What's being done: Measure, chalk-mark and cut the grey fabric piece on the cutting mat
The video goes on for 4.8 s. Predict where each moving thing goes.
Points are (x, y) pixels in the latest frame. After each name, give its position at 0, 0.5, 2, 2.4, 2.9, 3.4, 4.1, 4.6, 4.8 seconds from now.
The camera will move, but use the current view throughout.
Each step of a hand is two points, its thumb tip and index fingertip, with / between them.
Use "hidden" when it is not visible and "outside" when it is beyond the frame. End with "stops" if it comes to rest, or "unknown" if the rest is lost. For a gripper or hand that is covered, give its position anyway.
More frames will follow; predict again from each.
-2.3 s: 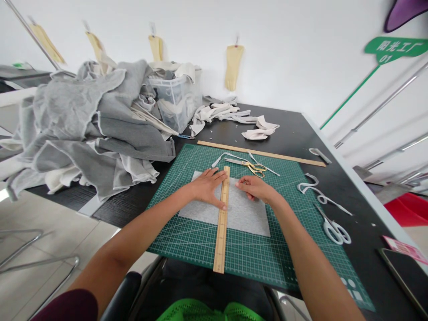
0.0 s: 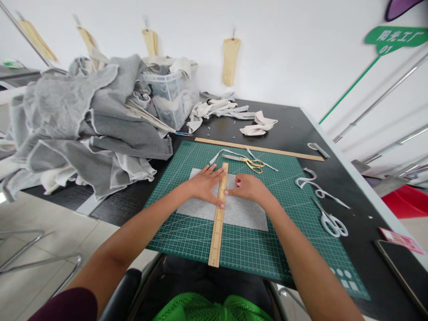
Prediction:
pink tailor's chalk: (238, 183) (238, 183) (234, 172) (232, 172) (230, 172) stops
right hand: (226, 192)/(238, 188) (226, 192)/(238, 188) (232, 171)/(231, 167) (232, 172)/(230, 166) (233, 171)/(228, 170) (233, 172)/(229, 173) (232, 175)/(226, 175) stops

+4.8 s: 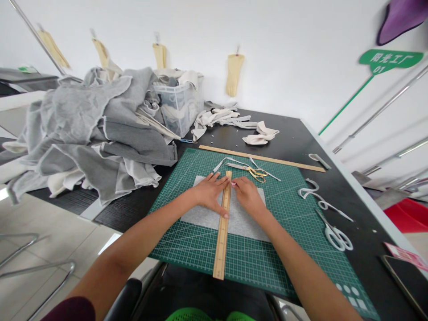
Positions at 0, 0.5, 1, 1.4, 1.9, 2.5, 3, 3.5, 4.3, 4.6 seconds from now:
pink tailor's chalk: (233, 184) (234, 184) (233, 187) (234, 185) (234, 188) (235, 187) (234, 186) (234, 188) (235, 194) (234, 193)
right hand: (236, 184)/(230, 186) (236, 184)/(230, 185) (235, 188)/(231, 188) (236, 184)/(231, 186) (235, 187)/(230, 191) (236, 188)/(233, 190) (235, 187)/(231, 184) (235, 190)/(230, 188) (238, 197)/(234, 195) (238, 195)/(234, 193)

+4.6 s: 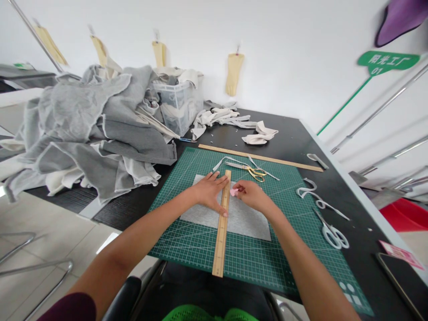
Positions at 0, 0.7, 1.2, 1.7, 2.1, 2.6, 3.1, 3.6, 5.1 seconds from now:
pink tailor's chalk: (233, 192) (233, 200) (232, 217) (232, 218) (236, 208) (232, 208) (230, 219) (231, 230) (229, 201)
right hand: (238, 194)/(233, 192) (234, 201)/(230, 200) (233, 218)/(229, 220) (237, 220)/(230, 218) (241, 209)/(237, 208) (234, 210)/(229, 211) (232, 221)/(228, 221) (235, 234)/(230, 234) (238, 195)/(236, 188)

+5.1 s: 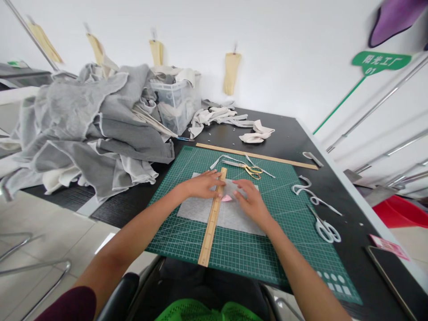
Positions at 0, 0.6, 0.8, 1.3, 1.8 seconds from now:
short wooden ruler: (213, 217) (214, 217) (215, 217) (201, 217) (185, 210)
pink tailor's chalk: (226, 198) (231, 195) (263, 185) (269, 188) hidden
left hand: (221, 197)/(227, 185) (216, 181)/(211, 180) (217, 185)/(211, 174) (206, 201)/(212, 173) (204, 177)/(196, 163)
right hand: (234, 192)/(232, 185) (233, 195)/(231, 195) (262, 183)/(260, 188) (271, 186)/(269, 189) (263, 185)/(264, 180)

